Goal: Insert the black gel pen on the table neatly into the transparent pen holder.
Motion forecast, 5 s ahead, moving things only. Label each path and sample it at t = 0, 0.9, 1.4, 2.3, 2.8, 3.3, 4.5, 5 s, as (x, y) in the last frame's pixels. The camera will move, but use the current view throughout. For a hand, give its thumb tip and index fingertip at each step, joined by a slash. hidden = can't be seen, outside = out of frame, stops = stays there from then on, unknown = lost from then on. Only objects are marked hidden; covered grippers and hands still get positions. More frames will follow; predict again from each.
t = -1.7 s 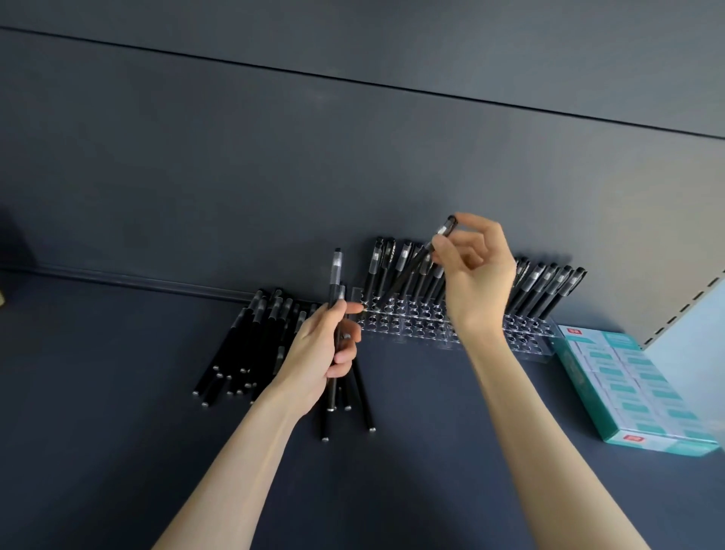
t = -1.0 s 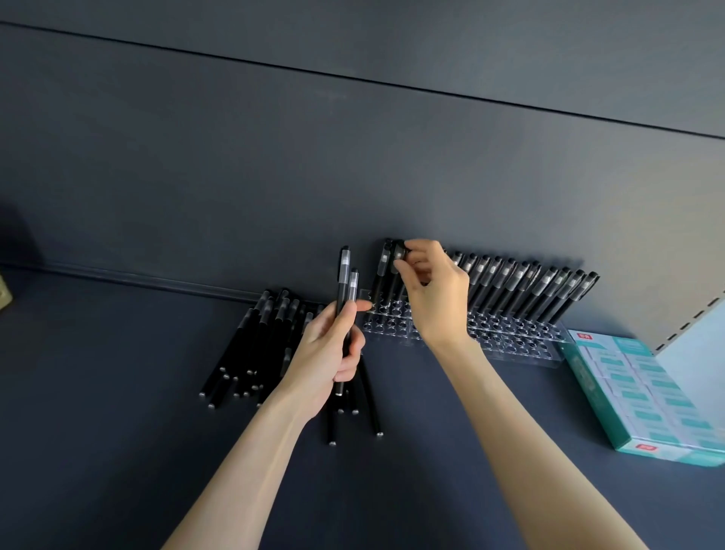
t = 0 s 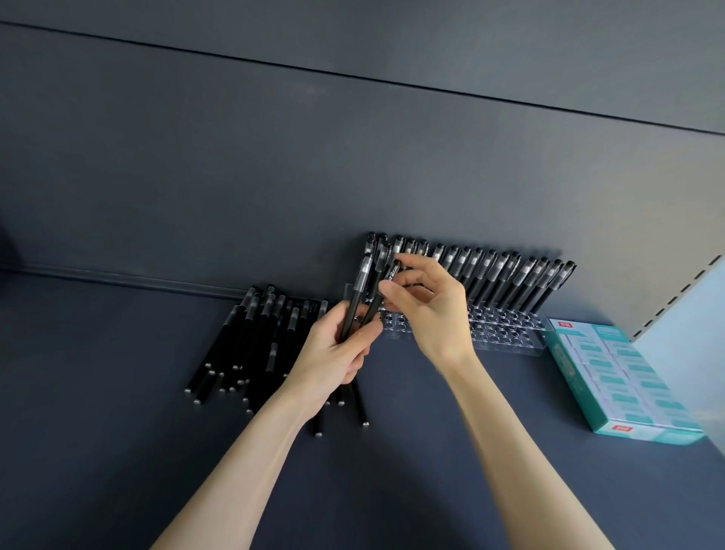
black gel pen: (375, 304) (401, 259) (392, 271) hidden hidden hidden hidden hidden
black gel pen: (356, 295) (344, 293) (345, 293) (397, 290) (421, 258) (406, 275) hidden hidden
left hand: (378, 320)/(375, 326) (345, 297)/(360, 312) (346, 300)/(364, 309) (375, 322)/(379, 309) (374, 303)/(352, 286) (373, 306)/(360, 289) (250, 324)/(220, 309) (243, 331)/(227, 338)
right hand: (382, 282)/(392, 256) (414, 241)/(417, 218) (401, 257)/(402, 238) (405, 272)/(417, 251) (430, 234)/(437, 217) (415, 254)/(418, 235) (276, 320)/(301, 306) (269, 312)/(299, 307)

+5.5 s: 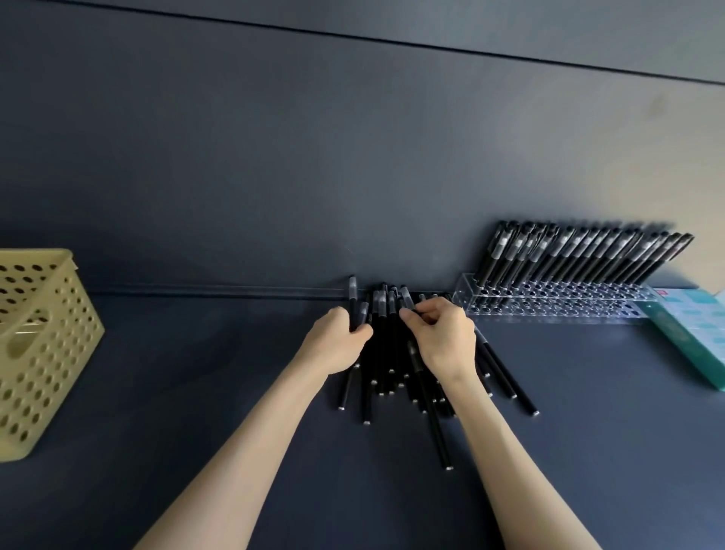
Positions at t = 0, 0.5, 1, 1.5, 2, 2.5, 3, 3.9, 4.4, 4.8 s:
black gel pen: (417, 329) (448, 318) (613, 309) (626, 256) (572, 251) (560, 267) hidden hidden hidden hidden
black gel pen: (352, 356) (399, 317) (570, 325) (547, 292) (540, 289) (539, 290) (585, 292) (588, 252) (574, 261) (570, 264)
black gel pen: (352, 318) (397, 295) (564, 316) (541, 281) (532, 283) (530, 284) (567, 292) (546, 286) (551, 288) (552, 289)
left hand: (364, 321)/(352, 335) (402, 306)/(415, 313) (570, 323)/(566, 347) (552, 292)/(552, 307) (542, 294)/(545, 310) (543, 298)/(537, 312) (571, 312)/(579, 317) (556, 298)/(549, 309) (555, 300)/(564, 304) (557, 302)/(566, 301)
right hand: (403, 304)/(414, 306) (452, 288)/(456, 270) (619, 289)/(656, 252) (638, 235)/(677, 203) (577, 238)/(587, 213) (566, 254)/(566, 234) (598, 269)/(602, 245) (595, 237)/(608, 215) (585, 243)/(588, 224) (577, 253)/(578, 234)

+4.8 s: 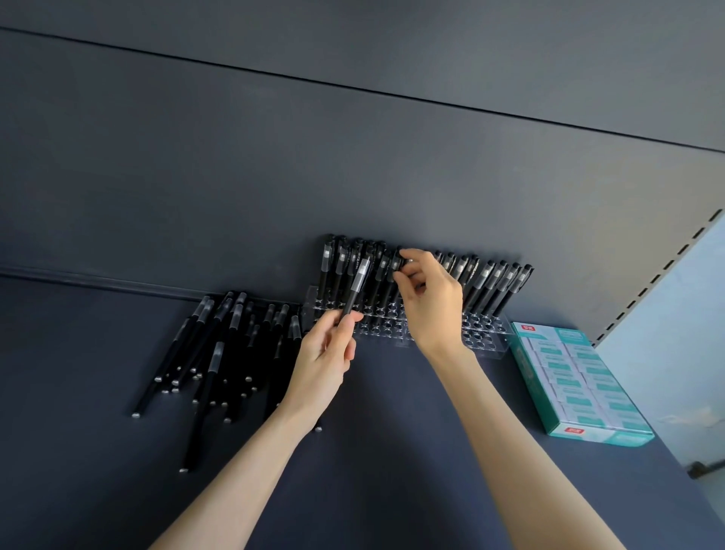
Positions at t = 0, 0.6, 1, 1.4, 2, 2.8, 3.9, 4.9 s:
black gel pen: (350, 302) (381, 312) (406, 302) (421, 270) (404, 284) hidden hidden hidden
black gel pen: hidden hidden hidden hidden hidden hidden (179, 360) (164, 367)
left hand: (350, 314)/(367, 316) (378, 330)/(395, 331) (359, 326)/(359, 315) (348, 305)/(303, 278) (346, 306)/(309, 282) (277, 320)/(266, 307) (194, 339)/(187, 343) (180, 313)/(182, 323)
right hand: (399, 272)/(400, 253) (388, 291)/(401, 273) (422, 273)/(439, 256) (432, 243)/(444, 227) (411, 263)/(417, 244) (353, 298)/(357, 283) (221, 320)/(237, 318) (223, 310)/(232, 314)

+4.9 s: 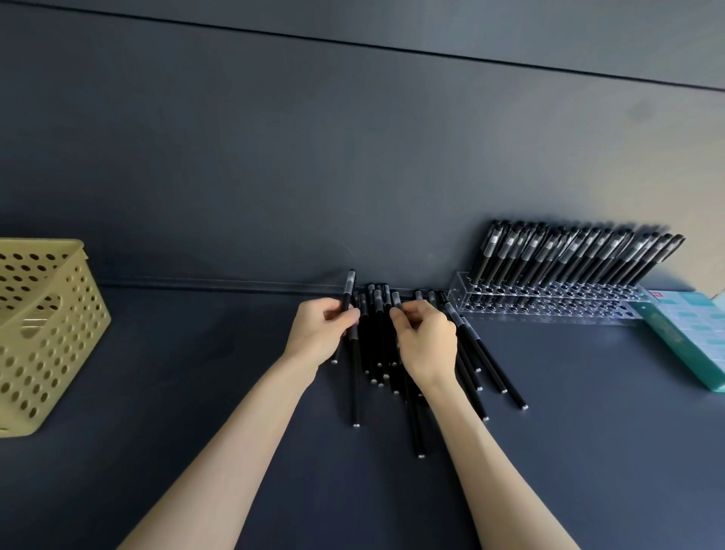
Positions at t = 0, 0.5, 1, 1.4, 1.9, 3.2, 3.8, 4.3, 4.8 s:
black gel pen: (402, 336) (411, 319) (532, 328) (637, 329) (627, 250) hidden hidden hidden hidden
black gel pen: (353, 363) (333, 349) (459, 343) (570, 350) (566, 306) (592, 294) (652, 256) (609, 259) (615, 272)
black gel pen: (343, 315) (331, 290) (459, 284) (562, 303) (558, 291) (580, 289) (562, 293) (561, 288) (584, 291)
left hand: (357, 310)/(358, 319) (343, 298)/(352, 296) (476, 296)/(482, 302) (580, 318)/(585, 320) (579, 306)/(578, 313) (592, 312)/(598, 317) (575, 311)/(580, 316) (563, 304)/(578, 314) (577, 311)/(591, 323)
right hand: (397, 303)/(398, 306) (408, 287)/(402, 283) (523, 288)/(512, 287) (633, 294)/(622, 290) (642, 229)/(656, 203) (605, 276)/(605, 257) (663, 238)/(695, 217) (618, 243)/(626, 223) (624, 258)/(628, 244)

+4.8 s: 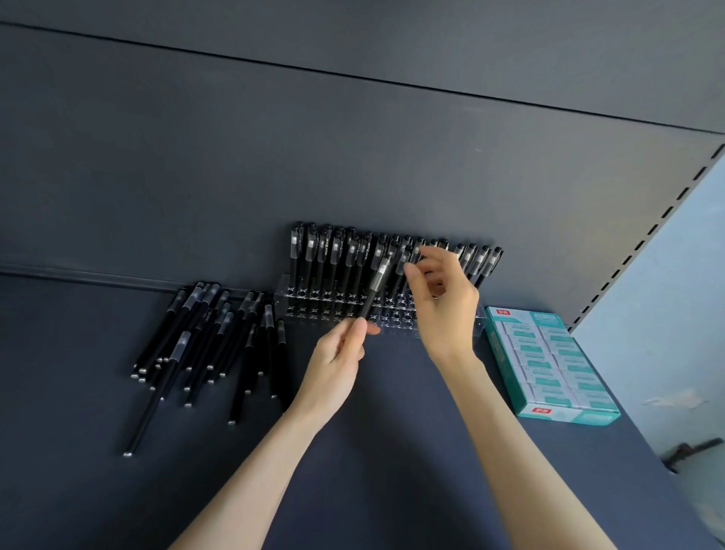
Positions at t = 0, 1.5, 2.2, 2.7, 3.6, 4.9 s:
black gel pen: (370, 297) (409, 275) hidden hidden hidden hidden
black gel pen: hidden hidden hidden hidden (225, 324) (448, 309)
black gel pen: hidden hidden hidden hidden (149, 312) (405, 323)
black gel pen: hidden hidden hidden hidden (153, 299) (404, 316)
left hand: (358, 316)/(378, 331) (323, 293)/(279, 270) (262, 301)/(253, 291) (183, 328)/(158, 308) (148, 301)/(154, 312) (414, 334)/(417, 352)
right hand: (408, 264)/(414, 250) (421, 265)/(419, 245) (360, 287)/(358, 276) (218, 319)/(231, 309) (216, 307)/(231, 303) (460, 282)/(479, 255)

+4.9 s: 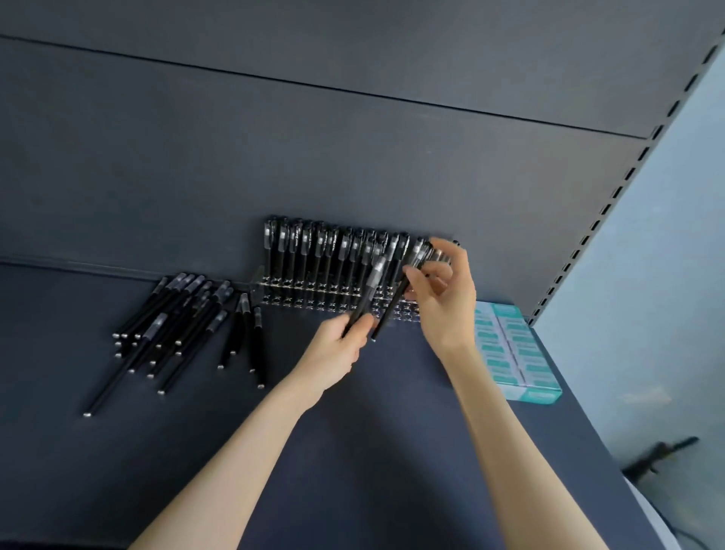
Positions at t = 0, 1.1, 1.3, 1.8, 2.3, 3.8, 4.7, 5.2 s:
black gel pen: (400, 291) (385, 267) (387, 269) hidden hidden hidden hidden hidden
black gel pen: (364, 306) (349, 297) (352, 298) (380, 299) (420, 261) hidden hidden hidden
black gel pen: (362, 299) (341, 289) (344, 291) (363, 297) (363, 296) (379, 293) (420, 252) (408, 273)
left hand: (370, 316)/(375, 333) (351, 300)/(364, 313) (353, 302)/(366, 316) (370, 311)/(384, 326) (363, 310)/(369, 325) (369, 318)/(373, 314) (304, 281)/(252, 257) (302, 281)/(256, 261)
right hand: (411, 268)/(426, 243) (392, 257)/(393, 236) (395, 259)/(394, 238) (389, 276)/(393, 261) (435, 242)/(449, 222) (403, 265)/(406, 255) (430, 233)/(437, 211) (419, 260)/(419, 240)

